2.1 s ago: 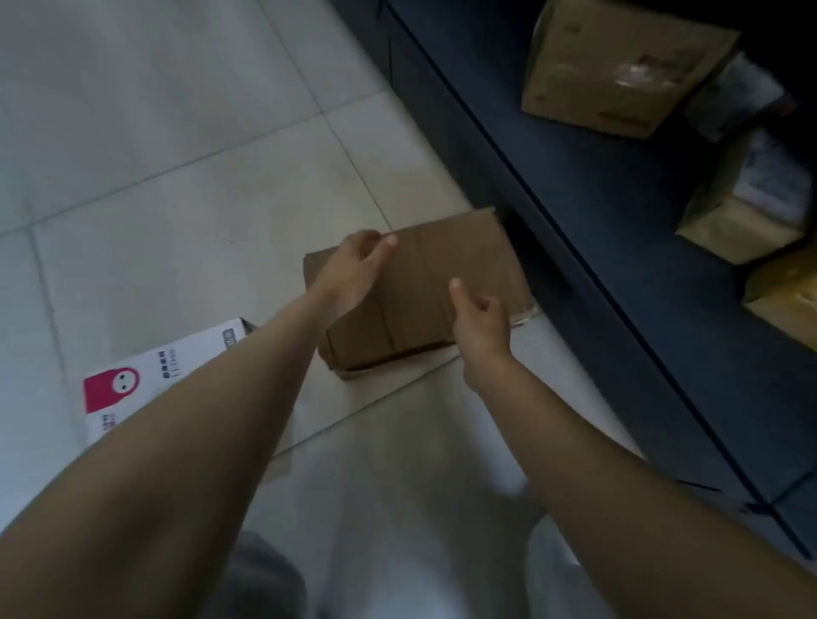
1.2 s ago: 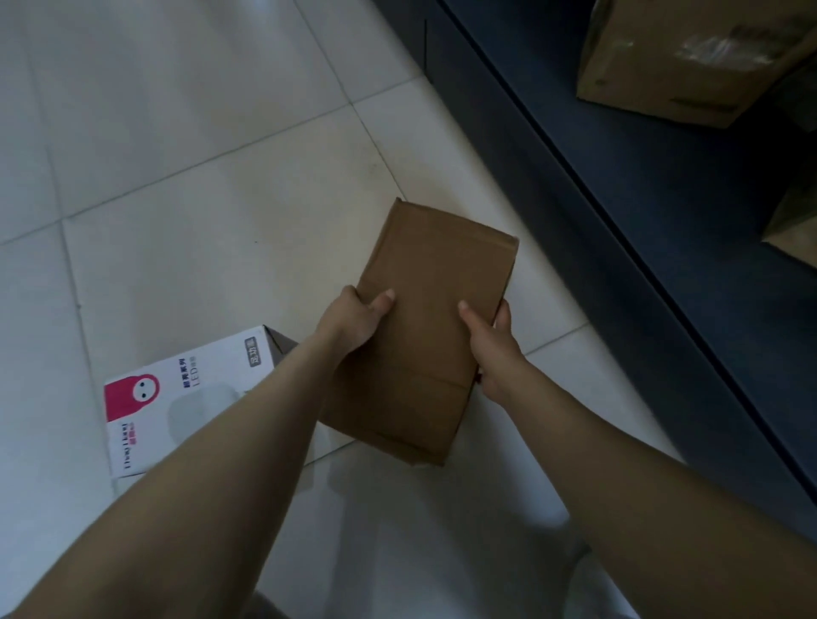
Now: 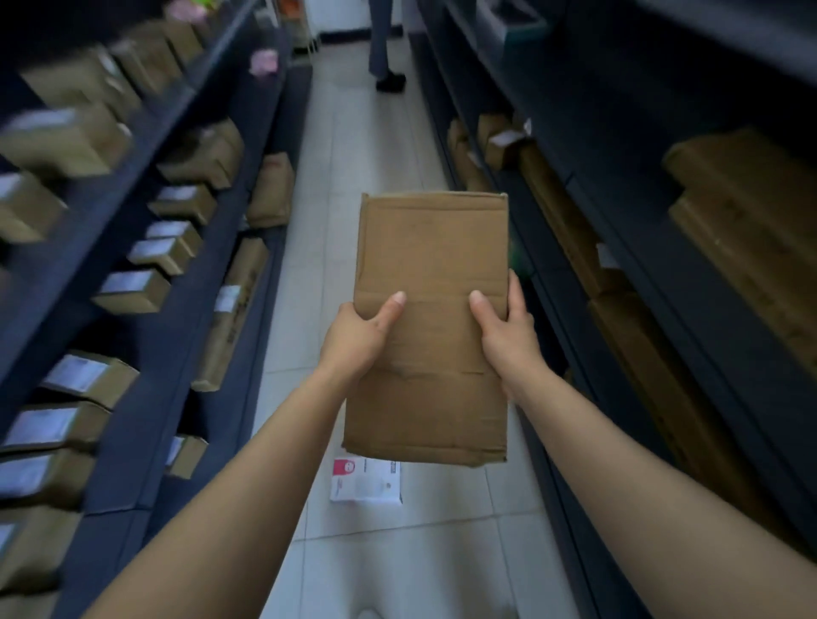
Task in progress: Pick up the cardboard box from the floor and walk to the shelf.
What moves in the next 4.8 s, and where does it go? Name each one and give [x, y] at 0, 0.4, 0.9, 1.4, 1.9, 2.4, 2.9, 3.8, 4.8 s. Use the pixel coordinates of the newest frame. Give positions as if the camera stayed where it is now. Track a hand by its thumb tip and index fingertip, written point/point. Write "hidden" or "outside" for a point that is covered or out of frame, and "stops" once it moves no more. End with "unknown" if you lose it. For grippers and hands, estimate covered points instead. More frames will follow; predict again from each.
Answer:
brown cardboard box with shipping label: [429, 327] [392, 228] [334, 164] [294, 167] [291, 170] [292, 177] [290, 177] [299, 163] [324, 232]
left hand: [401, 287]/[360, 298] [347, 172]/[272, 188] [263, 120]/[199, 150] [196, 106]/[126, 141] [259, 118]/[147, 116] [247, 86]/[153, 119] [262, 89]/[206, 123] [249, 86]/[208, 95] [209, 77]/[186, 39]
right hand: [476, 286]/[513, 263] [453, 162]/[530, 158] [414, 80]/[455, 89] [350, 95]/[419, 87] [349, 70]/[400, 106] [348, 83]/[368, 135] [331, 72]/[318, 137] [324, 13]/[350, 143] [347, 157]/[390, 224]

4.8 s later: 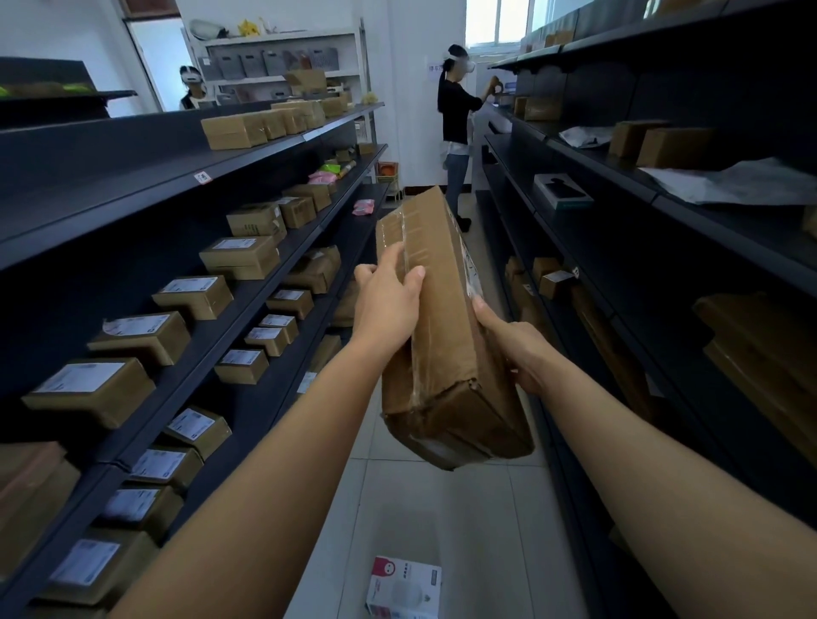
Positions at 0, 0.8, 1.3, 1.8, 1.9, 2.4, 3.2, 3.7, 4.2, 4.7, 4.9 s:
brown cardboard box with shipping label: [447, 332] [445, 347] [428, 306] [424, 269] [422, 261] [400, 242] [478, 223] [456, 195] [407, 165] [395, 158] [415, 152]
left hand: [417, 260]/[402, 241] [385, 296]/[395, 312] [384, 284]/[358, 287] [386, 266]/[351, 258] [384, 259]/[349, 251] [362, 238]/[336, 230] [442, 229]/[417, 223] [426, 203]/[401, 199] [377, 171]/[350, 170] [370, 166]/[350, 167] [392, 159]/[373, 159]
right hand: [467, 295]/[478, 332] [474, 315]/[501, 316] [464, 304]/[493, 271] [457, 275]/[494, 238] [457, 267]/[495, 233] [437, 247]/[474, 214] [518, 231]/[545, 205] [497, 196]/[509, 174] [439, 165]/[451, 142] [423, 161]/[431, 142] [441, 154]/[449, 138]

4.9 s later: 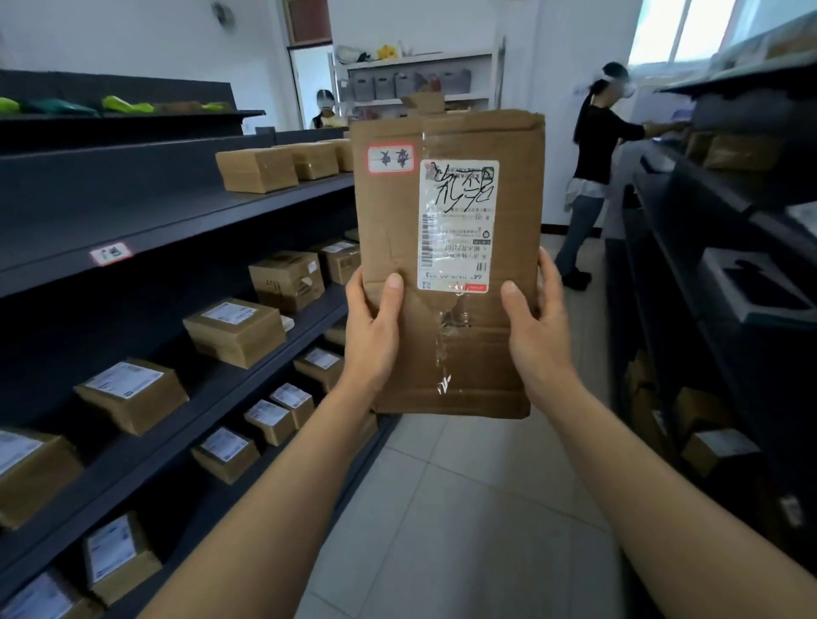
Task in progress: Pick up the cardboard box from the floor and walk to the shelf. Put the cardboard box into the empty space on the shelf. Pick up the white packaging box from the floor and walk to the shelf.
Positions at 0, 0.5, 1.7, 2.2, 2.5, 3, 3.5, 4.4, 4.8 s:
brown cardboard box with shipping label: [449, 265] [564, 239] [699, 362] [816, 410] outside outside outside outside outside
left hand: [392, 277]/[367, 263] [514, 249]/[494, 237] [680, 340]/[667, 343] [810, 382]/[789, 383] outside outside outside [728, 274]/[746, 280] [541, 266]/[548, 262]
right hand: [508, 279]/[537, 242] [613, 259]/[646, 233] [746, 393]/[807, 408] outside outside outside outside [787, 297]/[779, 288] [594, 265]/[584, 259]

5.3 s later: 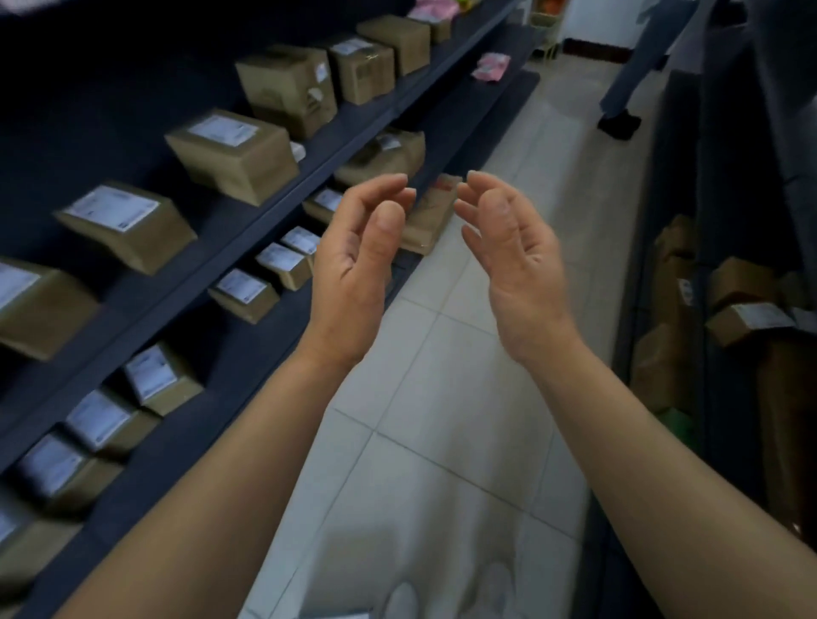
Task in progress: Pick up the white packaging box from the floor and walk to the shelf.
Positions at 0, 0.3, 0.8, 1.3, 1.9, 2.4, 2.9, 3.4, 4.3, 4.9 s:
left hand: [389, 202]/[406, 186] [216, 387]/[263, 318] outside outside outside outside outside outside/[307, 609] unknown
right hand: [481, 198]/[463, 179] [361, 334]/[340, 293] outside outside outside outside outside outside unknown

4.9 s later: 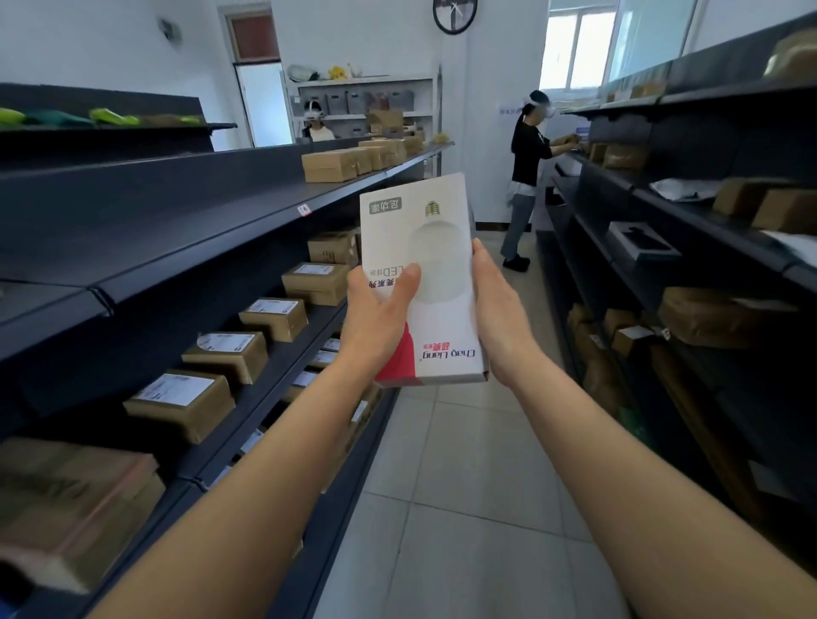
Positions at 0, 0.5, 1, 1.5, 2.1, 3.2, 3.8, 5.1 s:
white and pink LED bulb box: [421, 281] [420, 286] [414, 322] [419, 324] [407, 329] [411, 349] [383, 297] [396, 172]
left hand: [418, 262]/[385, 267] [411, 278]/[365, 263] [407, 277]/[373, 274] [368, 309]/[381, 309] [379, 295]/[359, 274] [377, 323]/[384, 337] [370, 295]/[339, 289] [382, 196]/[353, 171]
right hand: [471, 249]/[447, 252] [468, 254]/[445, 285] [442, 285]/[458, 310] [458, 282]/[446, 292] [444, 275]/[411, 317] [441, 326]/[430, 317] [430, 296]/[429, 268] [424, 192]/[425, 172]

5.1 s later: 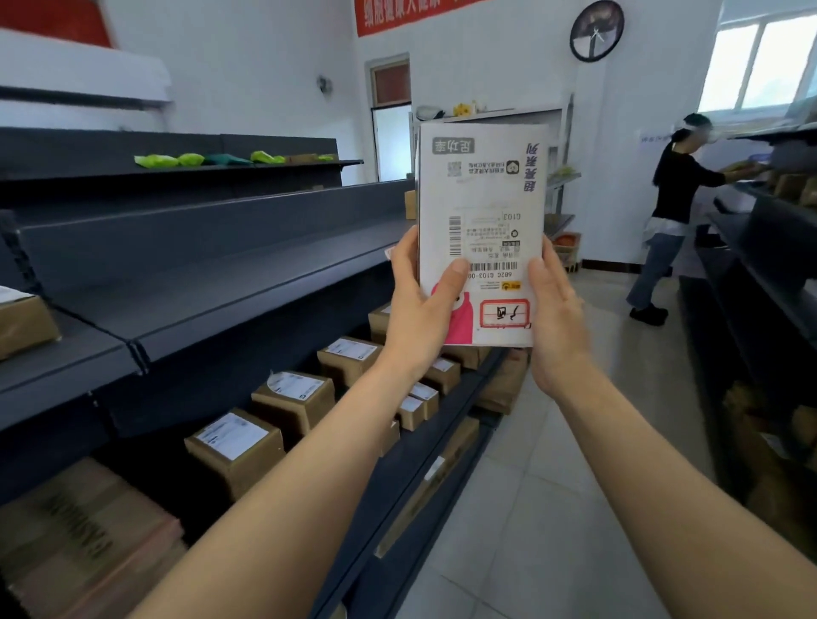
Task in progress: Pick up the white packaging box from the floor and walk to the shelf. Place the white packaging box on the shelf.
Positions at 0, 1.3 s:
white and pink LED bulb box: [481, 235] [387, 170]
left hand: [461, 263]/[426, 227] [387, 176]/[360, 166]
right hand: [527, 259]/[531, 229] [404, 179]/[399, 171]

